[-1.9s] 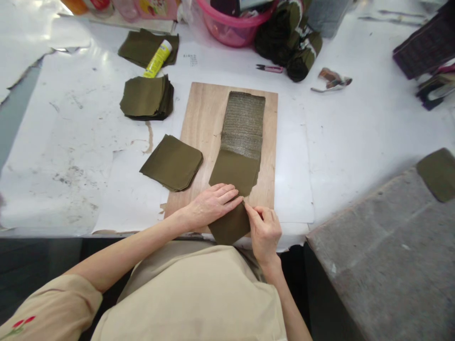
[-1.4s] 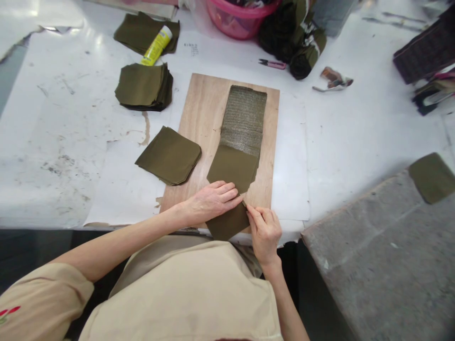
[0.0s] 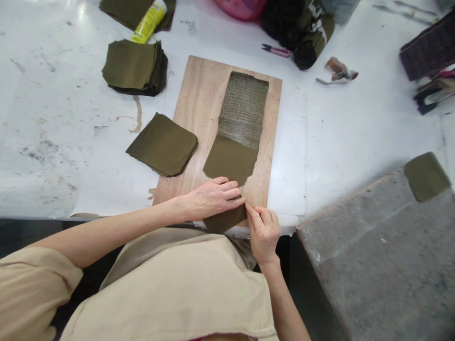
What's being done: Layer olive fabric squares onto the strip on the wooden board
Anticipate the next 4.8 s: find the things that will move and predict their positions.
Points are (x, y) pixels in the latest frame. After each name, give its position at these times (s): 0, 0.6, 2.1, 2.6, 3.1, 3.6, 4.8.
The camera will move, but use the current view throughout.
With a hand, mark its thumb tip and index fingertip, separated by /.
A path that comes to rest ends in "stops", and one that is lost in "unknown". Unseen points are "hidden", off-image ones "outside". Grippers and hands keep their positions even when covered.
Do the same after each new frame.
olive fabric square: (225, 210) (227, 210) (226, 210) (225, 210) (223, 206) (222, 209) (191, 158)
left hand: (233, 202)/(243, 201) (233, 202)/(244, 202) (233, 206)/(249, 209) (230, 199)/(240, 196) (222, 189)/(222, 185) (223, 189)/(236, 181) (158, 142)/(163, 143)
right hand: (251, 213)/(247, 205) (252, 215)/(249, 208) (258, 225)/(251, 215) (255, 221)/(247, 209) (244, 204)/(247, 198) (238, 194)/(243, 196) (237, 177)/(238, 176)

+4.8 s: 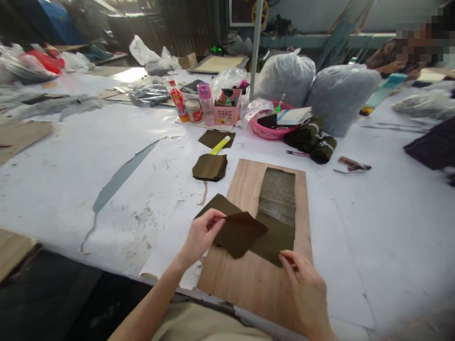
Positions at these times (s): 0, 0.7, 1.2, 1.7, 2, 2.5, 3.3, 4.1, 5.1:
olive fabric square: (240, 234) (219, 217) (228, 211) (224, 218) (221, 215) (222, 217) (218, 218) stops
olive fabric square: (274, 240) (273, 235) (275, 232) (274, 232) (274, 232) (273, 231) (278, 235) (282, 287) (265, 301)
left hand: (223, 221)/(223, 221) (204, 209)/(208, 205) (233, 227)/(237, 223) (211, 211)/(216, 202) (210, 207)/(211, 198) (205, 210)/(210, 205) (259, 244)/(266, 237) (264, 251)/(263, 251) (263, 284)/(264, 280)
right hand: (281, 259)/(280, 257) (271, 253)/(267, 254) (275, 251)/(272, 253) (274, 250)/(271, 252) (273, 250)/(271, 252) (273, 250)/(271, 250) (277, 252)/(274, 253) (275, 303)/(271, 308) (279, 278)/(281, 282)

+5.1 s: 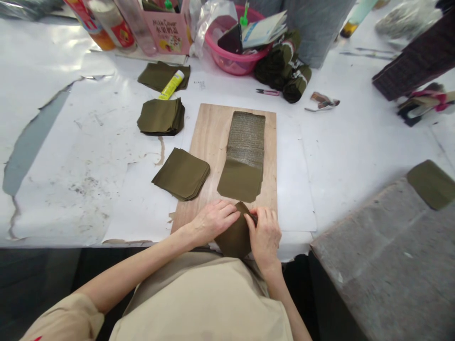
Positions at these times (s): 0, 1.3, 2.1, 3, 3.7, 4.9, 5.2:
left hand: (232, 220)/(235, 218) (236, 213)/(242, 206) (236, 212)/(241, 204) (235, 215)/(243, 209) (238, 217)/(246, 211) (244, 222)/(253, 217) (246, 222)/(253, 219)
right hand: (247, 213)/(250, 216) (251, 217)/(245, 208) (250, 217)/(245, 208) (252, 219)/(247, 211) (257, 224)/(252, 217) (262, 230)/(257, 221) (262, 232)/(258, 224)

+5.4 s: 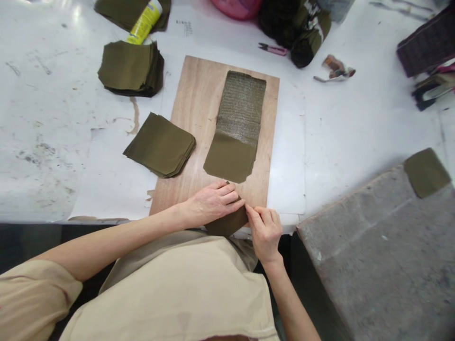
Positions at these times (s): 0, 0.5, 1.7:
left hand: (233, 204)/(241, 202) (233, 204)/(243, 202) (233, 208)/(248, 208)
right hand: (251, 214)/(246, 205) (252, 217)/(247, 208) (257, 222)/(250, 211)

